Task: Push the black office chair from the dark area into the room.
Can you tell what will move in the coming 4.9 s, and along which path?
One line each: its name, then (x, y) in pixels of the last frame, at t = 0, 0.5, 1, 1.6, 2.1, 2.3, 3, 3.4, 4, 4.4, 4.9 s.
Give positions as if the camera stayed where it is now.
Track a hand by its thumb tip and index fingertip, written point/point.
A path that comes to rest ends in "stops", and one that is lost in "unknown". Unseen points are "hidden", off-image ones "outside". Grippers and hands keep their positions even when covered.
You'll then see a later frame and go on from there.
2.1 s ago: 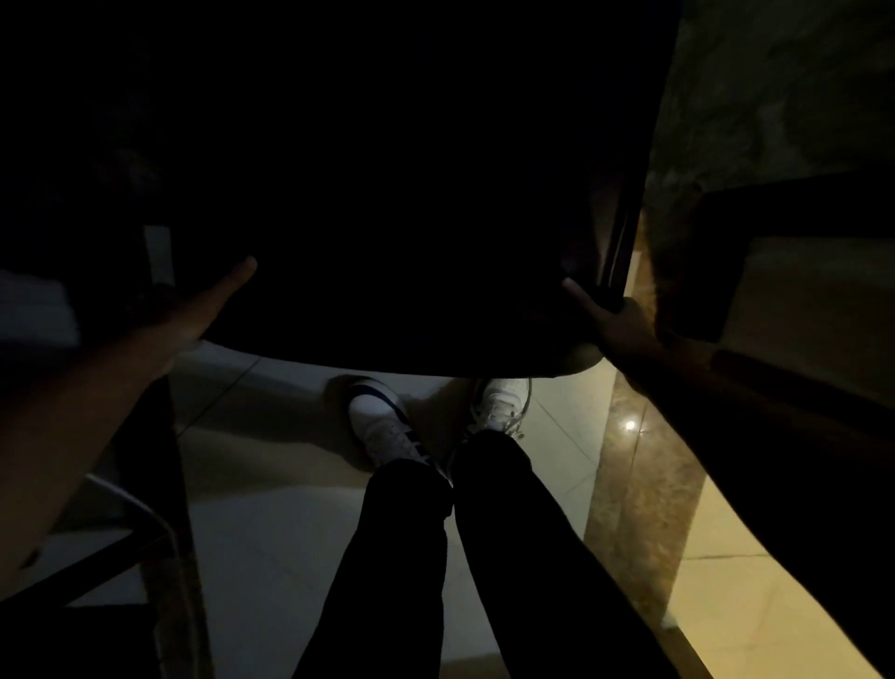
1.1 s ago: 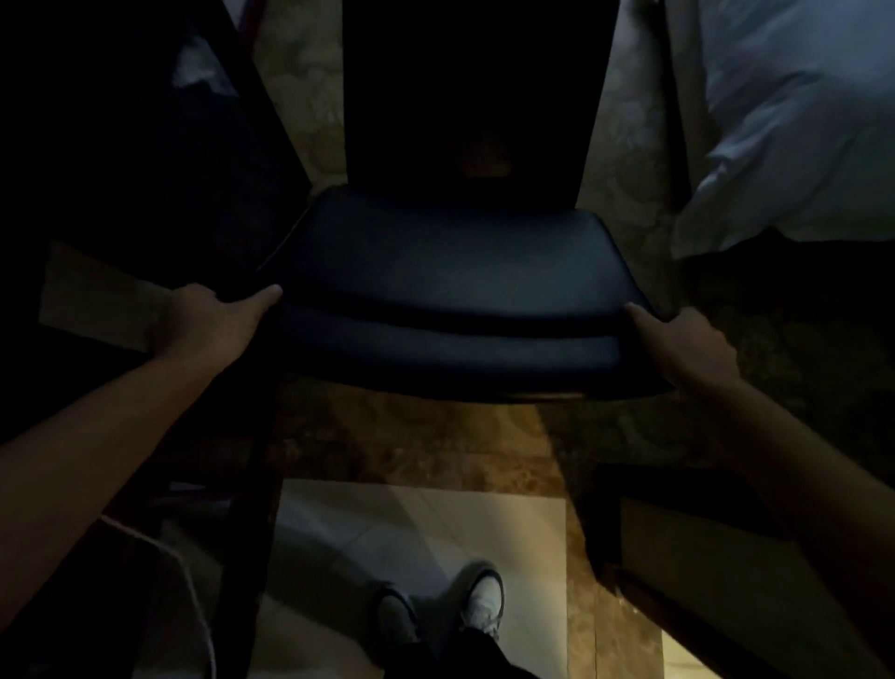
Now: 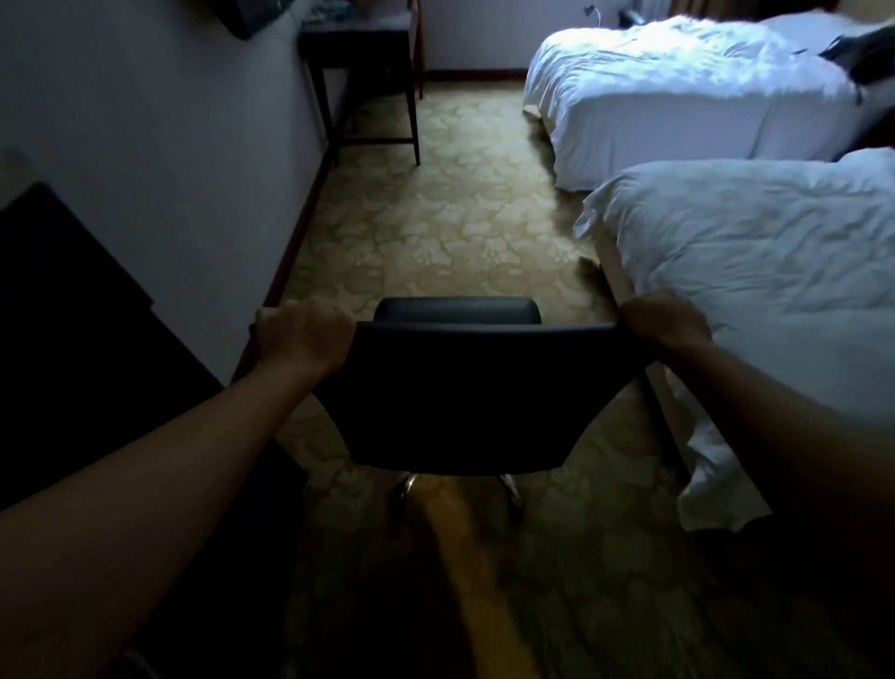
black office chair: (459, 378) (481, 280) (467, 235) (424, 194) (442, 156) (451, 138) (441, 96) (434, 76) (438, 47) (433, 31) (425, 17)
left hand: (319, 316)/(326, 325) (352, 224)/(354, 238) (357, 181)/(349, 207) (348, 142)/(349, 163) (383, 103)/(381, 125) (385, 92)/(384, 118) (395, 53)/(393, 77) (392, 37)/(391, 59) (392, 14)/(392, 32) (395, 2)/(393, 18) outside/(400, 7)
right hand: (626, 307)/(637, 312) (596, 217)/(594, 238) (551, 188)/(562, 211) (509, 149)/(515, 174) (515, 122)/(521, 143) (518, 109)/(522, 124) (504, 73)/(507, 86) (489, 51)/(493, 67) (475, 35)/(481, 45) (474, 22)/(478, 32) (478, 7)/(478, 15)

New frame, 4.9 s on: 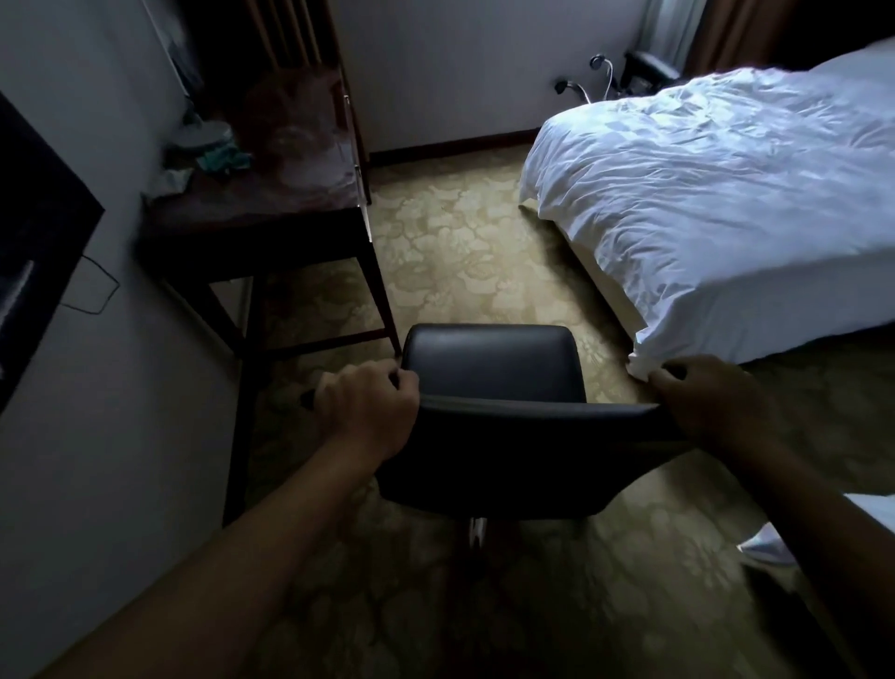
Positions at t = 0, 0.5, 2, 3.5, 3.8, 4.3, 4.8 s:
black office chair: (492, 431) (547, 292) (638, 118) (559, 72) (565, 60) (561, 48) (524, 47)
left hand: (404, 370)/(396, 390) (464, 250)/(459, 278) (613, 125)/(626, 132) (547, 81)/(556, 86) (551, 76)/(567, 79) (555, 60)/(570, 65) (515, 67)/(527, 71)
right hand: (656, 370)/(669, 406) (649, 233)/(658, 253) (651, 82)/(660, 96) (572, 39)/(580, 47) (571, 45)/(577, 50) (562, 37)/(568, 42) (525, 23)/(533, 28)

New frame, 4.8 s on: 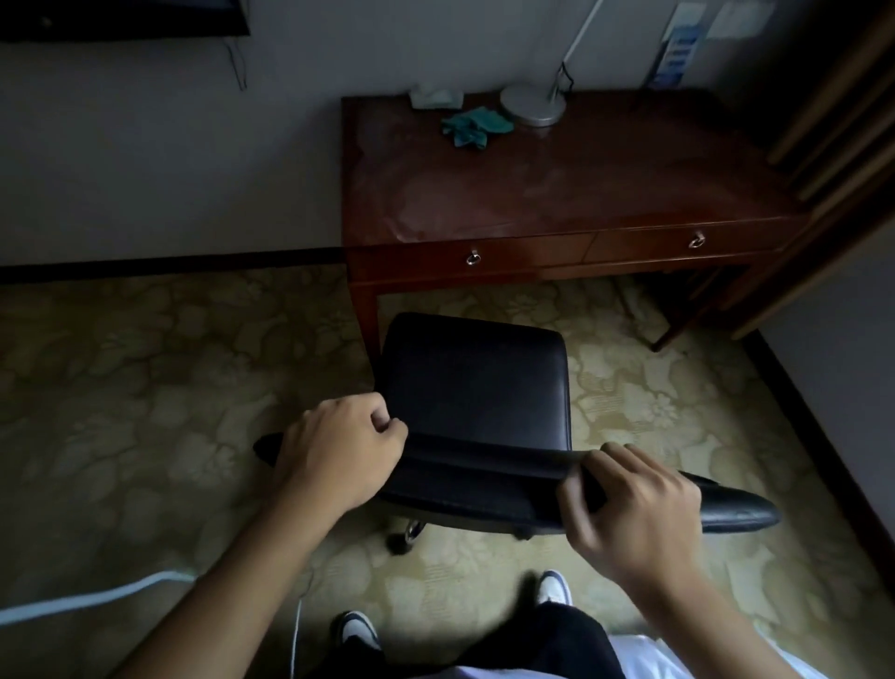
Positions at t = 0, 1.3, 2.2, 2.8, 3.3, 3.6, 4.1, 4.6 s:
black office chair: (475, 445) (612, 300) (544, 207) (521, 211) (518, 228) (513, 235) (508, 235) (544, 267)
left hand: (395, 411)/(377, 439) (490, 280)/(487, 307) (440, 151)/(438, 174) (457, 140)/(448, 162) (476, 157)/(466, 178) (482, 209)/(463, 191) (459, 214)/(444, 197) (497, 263)/(479, 255)
right hand: (583, 458)/(598, 496) (657, 273)/(681, 291) (565, 151)/(581, 171) (569, 155)/(580, 174) (562, 182)/(571, 188) (552, 197)/(565, 187) (544, 203)/(553, 183) (588, 239)/(585, 208)

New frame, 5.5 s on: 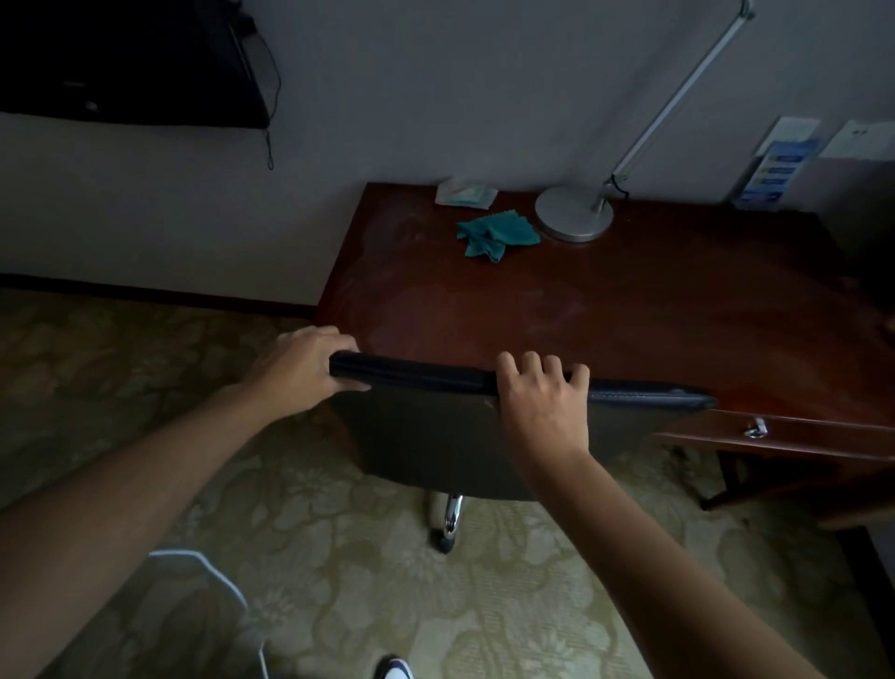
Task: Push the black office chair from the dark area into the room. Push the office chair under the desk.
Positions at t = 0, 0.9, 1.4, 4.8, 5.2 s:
black office chair: (454, 437) (561, 529) hidden hidden hidden
left hand: (369, 386)/(356, 374) (702, 488)/(715, 442) outside unknown
right hand: (502, 394)/(509, 367) (877, 529)/(827, 488) unknown

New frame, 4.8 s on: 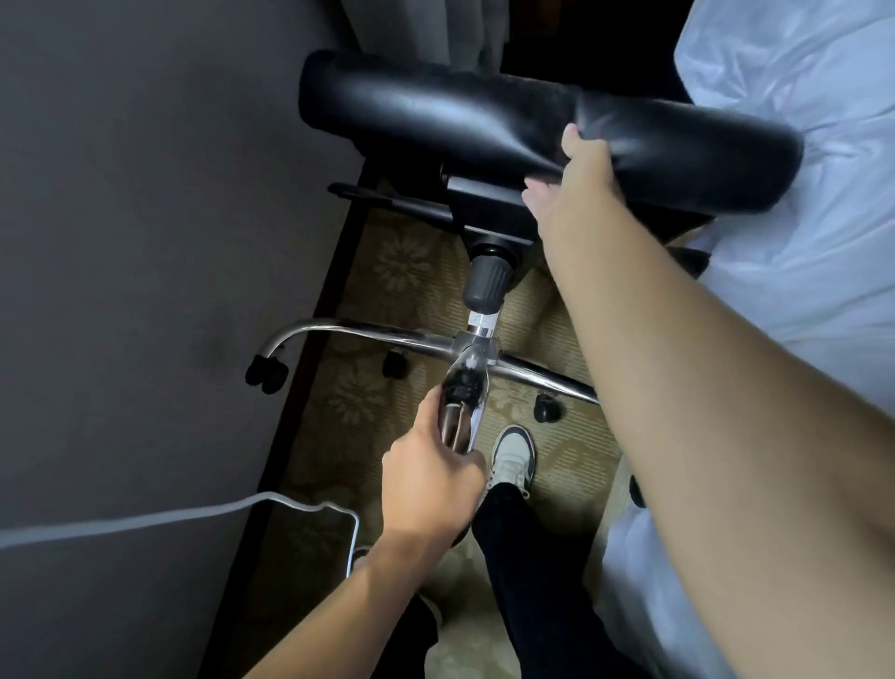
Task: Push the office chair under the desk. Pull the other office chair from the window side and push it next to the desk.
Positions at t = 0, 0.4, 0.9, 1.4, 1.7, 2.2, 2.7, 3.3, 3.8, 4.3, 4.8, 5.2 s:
black office chair: (510, 203) (483, 246) (425, 403) (408, 491) (414, 510) (408, 549) (385, 615) outside outside outside outside outside
left hand: (471, 455)/(449, 384) (448, 528)/(421, 455) (410, 653)/(383, 581) outside/(360, 620) outside/(353, 626) outside/(335, 642) (212, 657)/(260, 610) outside/(262, 671) outside outside outside outside
right hand: (556, 136)/(555, 176) (527, 194)/(533, 243) (470, 388)/(504, 397) (428, 520)/(447, 487) (422, 556)/(443, 515) (413, 665)/(431, 607) outside/(407, 650) outside outside outside outside outside

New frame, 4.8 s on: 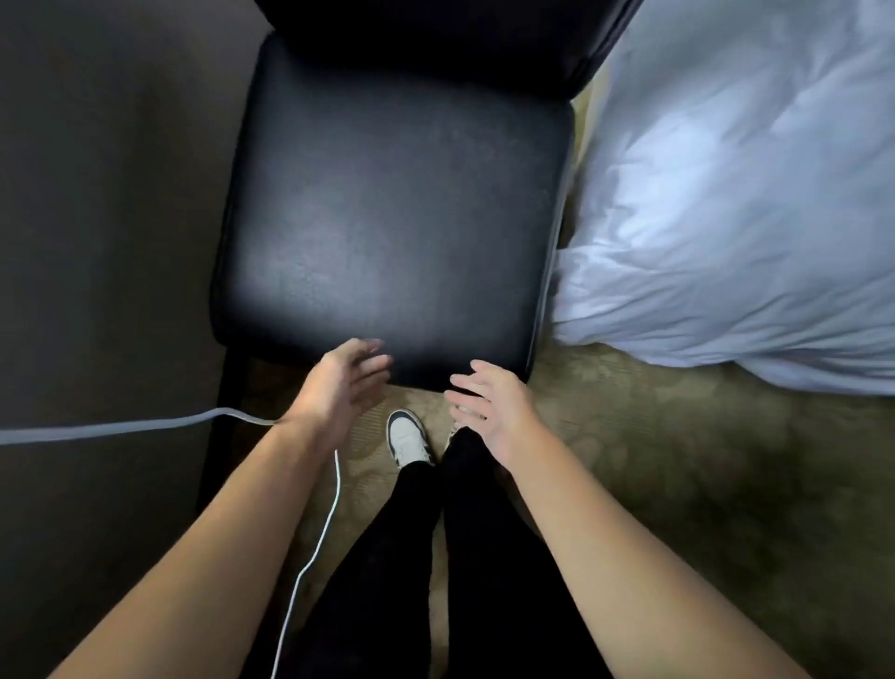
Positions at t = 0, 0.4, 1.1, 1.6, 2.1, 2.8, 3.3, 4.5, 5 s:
black office chair: (399, 196) (399, 196) outside outside outside (456, 316) (636, 577) outside outside
left hand: (372, 347)/(389, 347) (370, 253)/(391, 259) unknown
right hand: (472, 381)/(468, 365) (563, 277)/(528, 258) unknown

